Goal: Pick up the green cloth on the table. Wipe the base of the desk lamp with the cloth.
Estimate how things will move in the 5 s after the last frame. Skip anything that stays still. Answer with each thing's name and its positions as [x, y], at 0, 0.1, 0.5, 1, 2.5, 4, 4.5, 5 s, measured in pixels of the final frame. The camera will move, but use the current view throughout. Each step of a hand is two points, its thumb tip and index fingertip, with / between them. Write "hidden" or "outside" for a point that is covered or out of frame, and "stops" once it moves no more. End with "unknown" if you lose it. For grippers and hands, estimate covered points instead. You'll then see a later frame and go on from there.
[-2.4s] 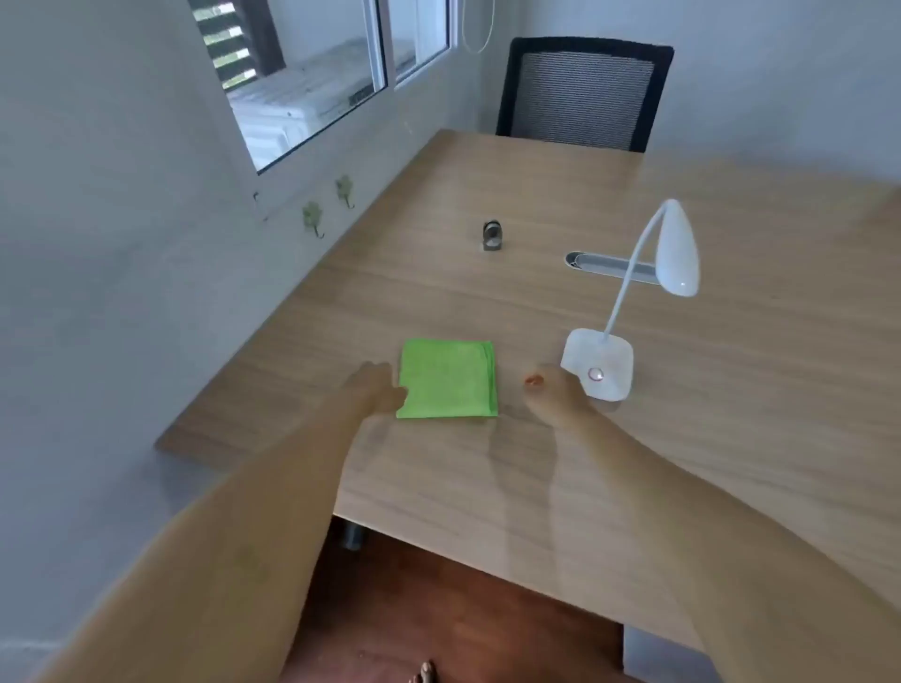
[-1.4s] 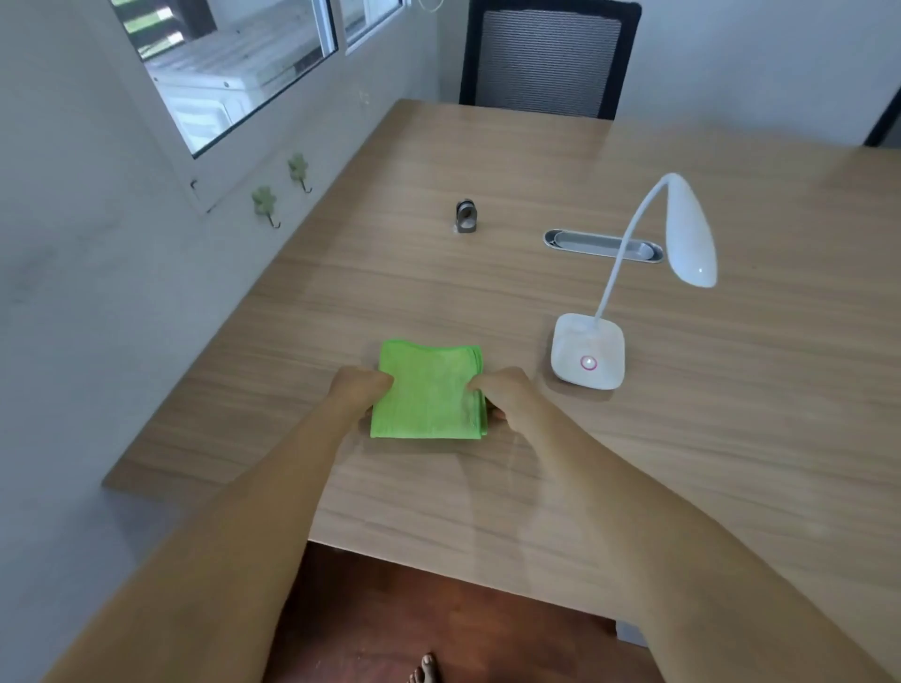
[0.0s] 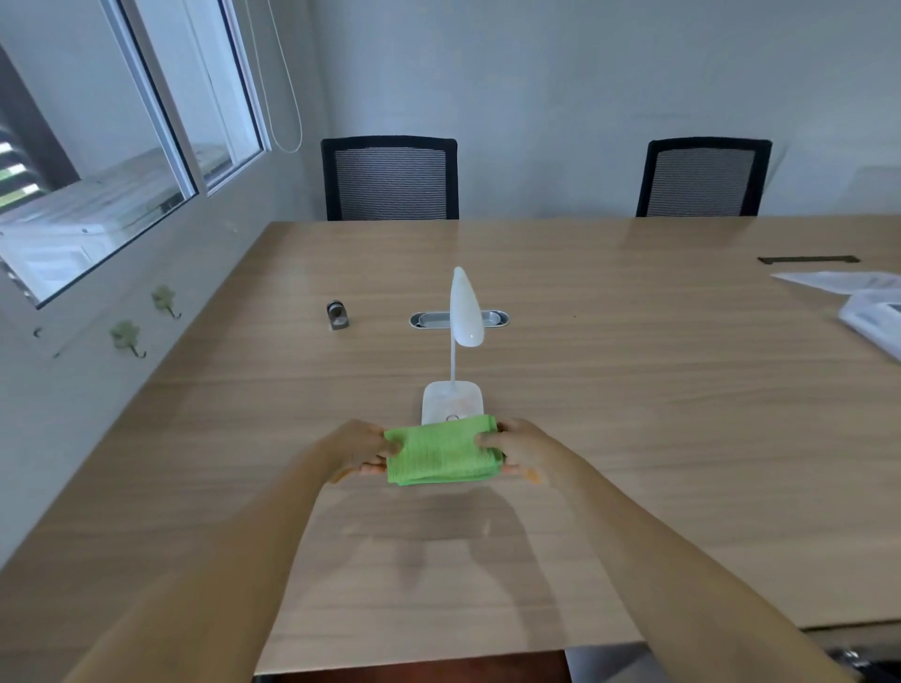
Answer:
green cloth: [442, 451] [447, 453] [478, 446] [510, 399] [480, 401] [492, 402] [493, 385] [498, 396]
left hand: [396, 454]/[399, 452] [401, 461]/[404, 456] [443, 474]/[441, 469] [424, 462]/[412, 439] [427, 461]/[427, 430] stops
right hand: [476, 441]/[472, 434] [479, 437]/[478, 435] [468, 442]/[468, 426] [529, 423]/[510, 388] [500, 405]/[470, 389] [503, 395]/[496, 396] [499, 363]/[495, 367] [497, 365]/[495, 366]

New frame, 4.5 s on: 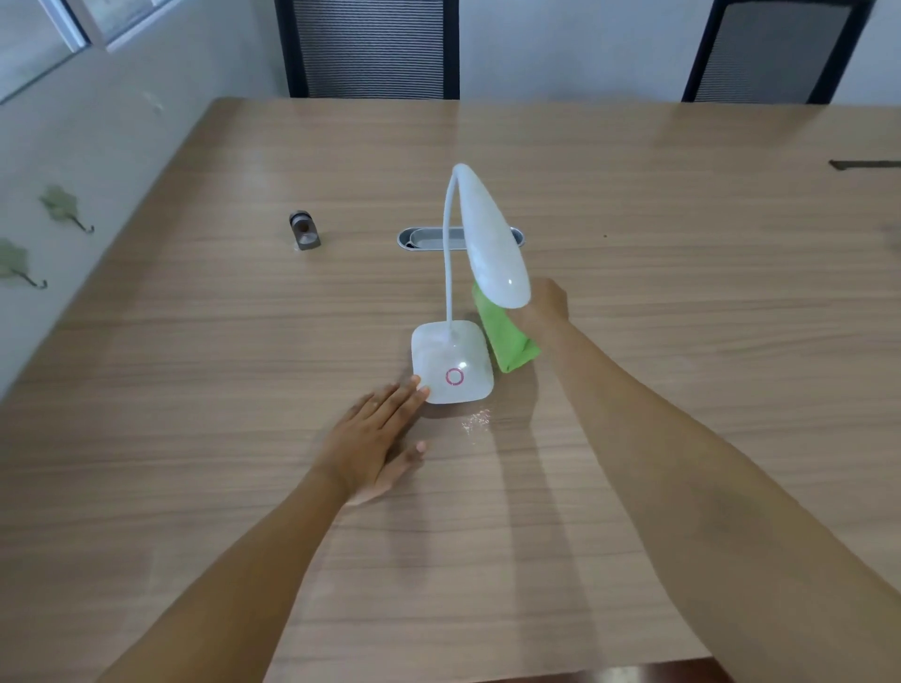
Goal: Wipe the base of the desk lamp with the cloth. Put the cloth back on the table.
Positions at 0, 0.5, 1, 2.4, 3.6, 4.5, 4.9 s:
green cloth: [507, 335] [513, 349] [456, 378] [470, 382] [478, 408] [447, 424] [407, 423]
left hand: [423, 435]/[423, 385] [422, 437]/[420, 385] [424, 438]/[420, 386] [424, 438]/[420, 387] [424, 439]/[421, 385] [413, 457]/[410, 450] [367, 412]/[363, 418]
right hand: [515, 305]/[511, 312] [514, 308]/[511, 311] [491, 403]/[458, 374] [504, 405]/[466, 376] [514, 412]/[473, 387] [460, 408]/[452, 397] [449, 412]/[448, 399]

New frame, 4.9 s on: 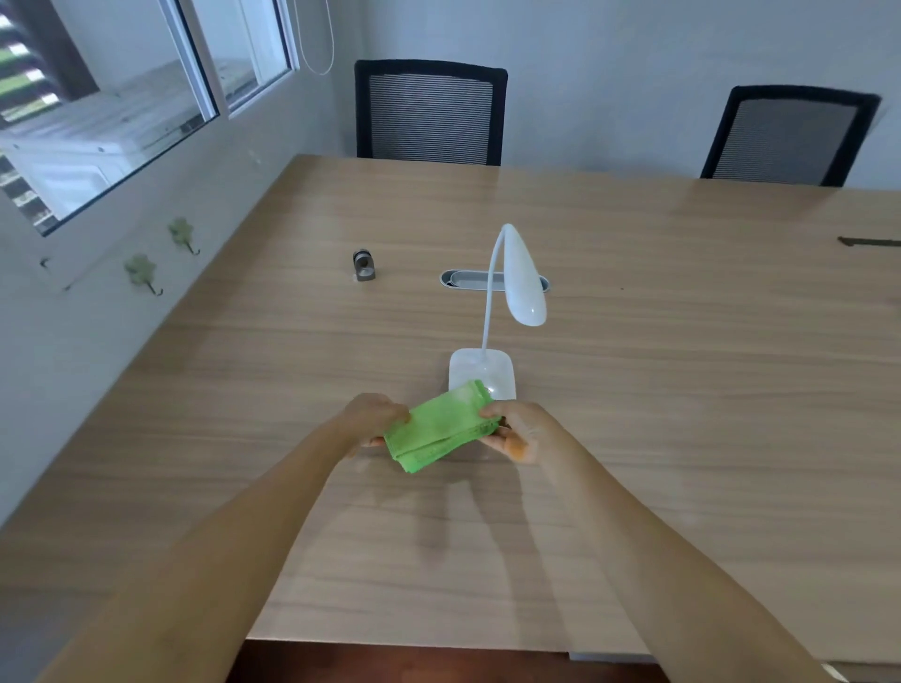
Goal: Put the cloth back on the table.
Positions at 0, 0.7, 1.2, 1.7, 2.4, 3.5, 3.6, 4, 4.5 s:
green cloth: [442, 425] [419, 389] [458, 350] [441, 361] [439, 400] [442, 369] [451, 363] [442, 373] [438, 398]
left hand: [410, 414]/[407, 418] [409, 395]/[409, 391] [446, 395]/[454, 353] [401, 404]/[428, 370] [383, 437]/[445, 410] [402, 397]/[424, 373] [413, 392]/[432, 373] [400, 399]/[423, 376] [397, 425]/[439, 407]
right hand: [478, 418]/[478, 408] [491, 392]/[493, 373] [511, 419]/[494, 381] [516, 411]/[492, 384] stops

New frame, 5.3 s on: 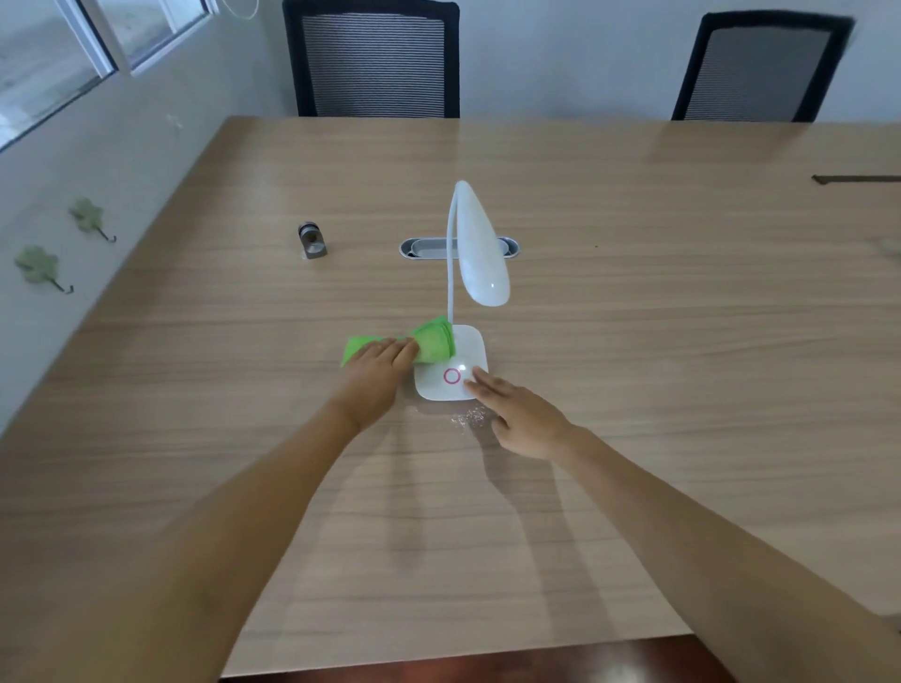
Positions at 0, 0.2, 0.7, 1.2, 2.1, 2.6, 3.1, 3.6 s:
green cloth: [417, 344] [399, 380] [412, 361] [416, 330] [340, 399] [264, 458] [194, 468] [195, 450]
left hand: [383, 377]/[404, 360] [359, 416]/[397, 390] [372, 401]/[411, 372] [396, 369]/[427, 332] [324, 382]/[341, 360] [249, 444]/[259, 430] [140, 472]/[145, 461] [143, 448]/[155, 432]
right hand: [499, 413]/[468, 376] [499, 406]/[467, 376] [498, 402]/[466, 376] [496, 402]/[466, 376] [461, 387]/[448, 361] [323, 441]/[315, 426] [246, 455]/[253, 452] [231, 446]/[247, 461]

